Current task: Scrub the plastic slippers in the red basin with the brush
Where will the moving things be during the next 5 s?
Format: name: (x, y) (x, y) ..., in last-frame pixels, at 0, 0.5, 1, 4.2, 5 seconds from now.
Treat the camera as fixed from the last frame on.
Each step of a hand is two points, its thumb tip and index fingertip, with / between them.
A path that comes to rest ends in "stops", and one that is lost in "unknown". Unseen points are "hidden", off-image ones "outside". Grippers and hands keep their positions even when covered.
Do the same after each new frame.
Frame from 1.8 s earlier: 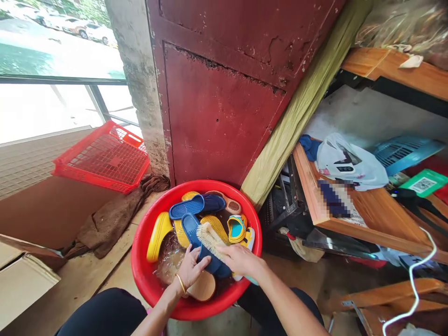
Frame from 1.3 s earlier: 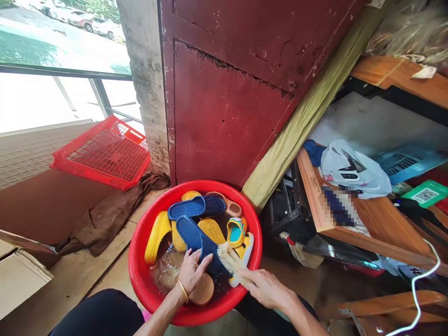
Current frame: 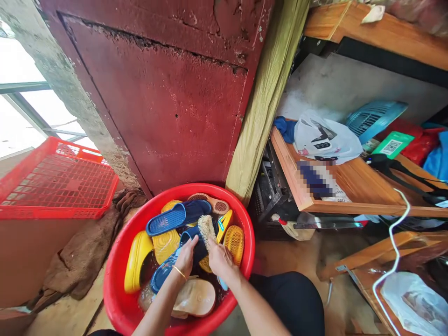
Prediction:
scrub brush with blue handle: (211, 243) (229, 240) (229, 233) (229, 224) (208, 253)
blue plastic slipper: (175, 262) (173, 247) (180, 244) (176, 233) (181, 225)
left hand: (196, 235)/(202, 239) (199, 228)/(193, 234) (197, 216)/(191, 218) (199, 215)/(194, 207) (179, 272)/(182, 271)
right hand: (213, 255)/(209, 239) (228, 244)/(224, 233) (229, 239)/(225, 228) (230, 231)/(228, 218) (217, 261)/(205, 251)

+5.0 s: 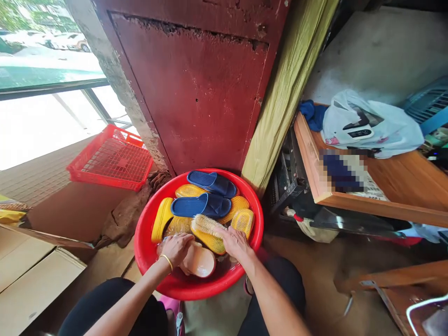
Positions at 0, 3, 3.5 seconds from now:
scrub brush with blue handle: (217, 231) (227, 234) (228, 226)
beige flip-flop: (191, 259) hidden (190, 245)
right hand: (225, 240)/(215, 230) (229, 245)/(226, 229) (227, 232)/(227, 220)

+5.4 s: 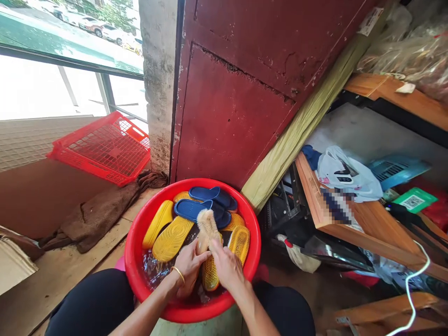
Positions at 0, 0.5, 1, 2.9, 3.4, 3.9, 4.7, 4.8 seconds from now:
scrub brush with blue handle: (212, 236) (226, 237) (211, 230) (202, 268) (205, 233) (208, 233) (208, 246) (200, 248)
beige flip-flop: (194, 261) (192, 261) (191, 261) hidden (196, 261) (196, 244) (186, 219) (187, 222)
right hand: (218, 253)/(214, 238) (224, 248)/(223, 231) (214, 245)/(211, 231) (211, 301)/(201, 274) (210, 250)/(205, 236) (205, 247)/(206, 230) (220, 279)/(213, 257) (217, 279)/(208, 257)

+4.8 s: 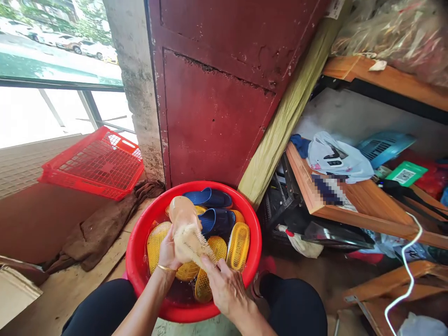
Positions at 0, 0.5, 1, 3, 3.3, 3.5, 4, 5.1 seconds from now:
scrub brush with blue handle: (199, 249) (206, 252) (212, 276) (250, 250) (251, 252) (251, 251) (253, 254) (218, 238)
beige flip-flop: (184, 226) (195, 231) hidden (200, 209) (207, 205) (212, 203) stops
yellow slipper with green cartoon: (207, 273) (207, 273) (207, 273) (207, 273) (207, 273) (207, 273) (238, 261) (205, 246)
left hand: (178, 223)/(193, 220) (187, 224)/(202, 226) unknown
right hand: (219, 277)/(209, 257) (213, 272)/(203, 255) (223, 288)/(209, 275) (250, 254)/(245, 243) (249, 252)/(245, 243) (250, 252)/(245, 243) (252, 251)/(247, 244) (217, 252)/(215, 237)

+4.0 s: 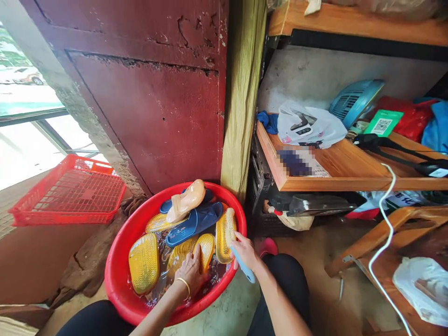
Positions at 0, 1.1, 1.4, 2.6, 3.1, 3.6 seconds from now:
scrub brush with blue handle: (234, 242) (193, 237) (180, 265) (188, 274) (185, 277) (192, 269)
yellow slipper with green cartoon: (202, 258) (168, 249) (159, 246) (173, 240) (171, 240) (174, 242)
right hand: (231, 240)/(230, 233) (192, 251)/(190, 236) (181, 285)/(177, 267) (177, 262)/(175, 251) (183, 293)/(177, 280) (179, 259)/(176, 258)

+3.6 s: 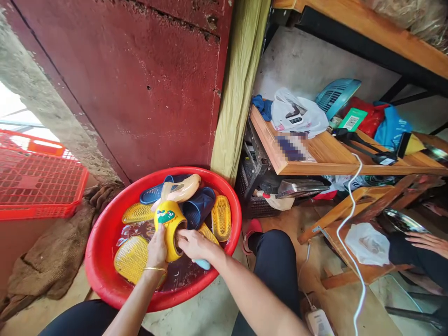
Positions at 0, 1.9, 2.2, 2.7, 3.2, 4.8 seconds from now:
scrub brush with blue handle: (194, 252) (172, 259) (173, 217) (175, 216) (186, 224) (225, 216)
yellow slipper with green cartoon: (170, 229) hidden (165, 241) (164, 243) (164, 246) (197, 246)
right hand: (180, 244)/(175, 244) (193, 276)/(173, 266) (179, 236)/(170, 221) (185, 234)/(176, 219) (196, 243)/(186, 229) (228, 221)/(222, 210)

